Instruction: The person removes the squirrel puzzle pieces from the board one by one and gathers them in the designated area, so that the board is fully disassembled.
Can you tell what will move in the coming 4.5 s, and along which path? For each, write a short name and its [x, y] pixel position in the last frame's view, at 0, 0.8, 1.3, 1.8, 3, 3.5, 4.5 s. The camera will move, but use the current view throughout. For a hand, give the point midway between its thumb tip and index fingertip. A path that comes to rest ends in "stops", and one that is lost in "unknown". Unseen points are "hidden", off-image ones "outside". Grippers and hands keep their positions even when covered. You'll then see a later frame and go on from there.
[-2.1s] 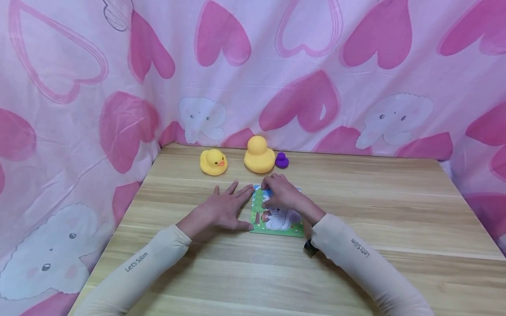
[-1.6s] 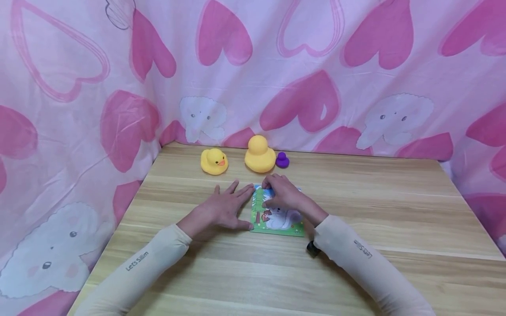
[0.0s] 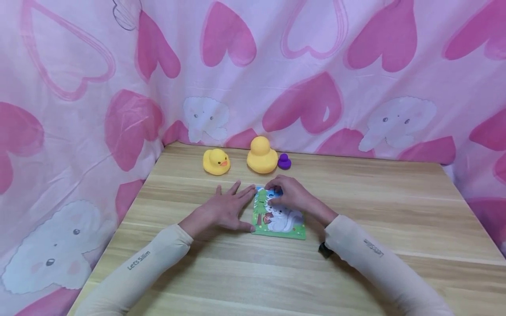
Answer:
puzzle piece with treetop and sky: [268, 194] [310, 195] [322, 200] stops
right hand: [267, 197] [312, 195] [324, 201] [309, 197] [278, 202] stops

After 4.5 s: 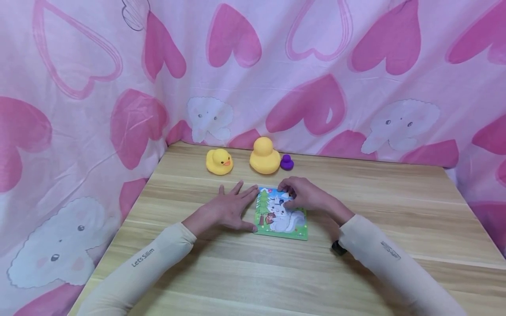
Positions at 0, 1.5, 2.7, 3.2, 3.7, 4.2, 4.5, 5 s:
puzzle piece with blue sky: [281, 197] [342, 202] hidden [343, 204] stops
right hand: [282, 200] [346, 206] [298, 204] [295, 207] [295, 206] stops

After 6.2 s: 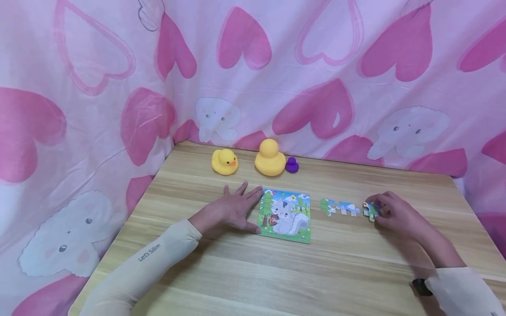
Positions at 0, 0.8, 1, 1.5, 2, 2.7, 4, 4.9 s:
puzzle piece with tree and squirrel face: [272, 211] [272, 211] [272, 211] [272, 211] [272, 211] [273, 211] [272, 209] [316, 222]
right hand: [373, 213] [362, 206] [344, 200] [293, 209] [271, 218] [268, 215] [271, 213] [314, 225]

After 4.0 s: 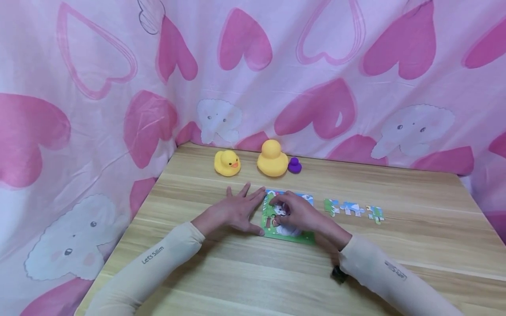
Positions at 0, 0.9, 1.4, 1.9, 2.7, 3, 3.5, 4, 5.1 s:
puzzle piece with tree and squirrel face: [275, 211] [318, 223] [334, 228] stops
right hand: [273, 214] [317, 226] [335, 230] [334, 228] [292, 220] [288, 221] [287, 217] stops

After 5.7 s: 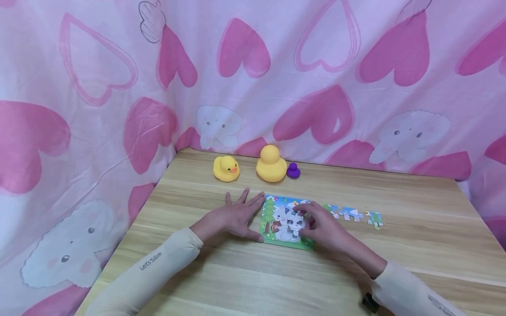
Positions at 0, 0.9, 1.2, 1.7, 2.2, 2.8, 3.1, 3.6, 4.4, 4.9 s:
puzzle piece with white squirrel body: [296, 222] [354, 233] [356, 236] [356, 235] [356, 233] [357, 230] [357, 230] [357, 230] hidden hidden
right hand: [298, 222] [356, 232] [359, 233] [358, 234] [329, 226] [301, 224] [300, 228] [299, 226] [300, 223] [309, 218]

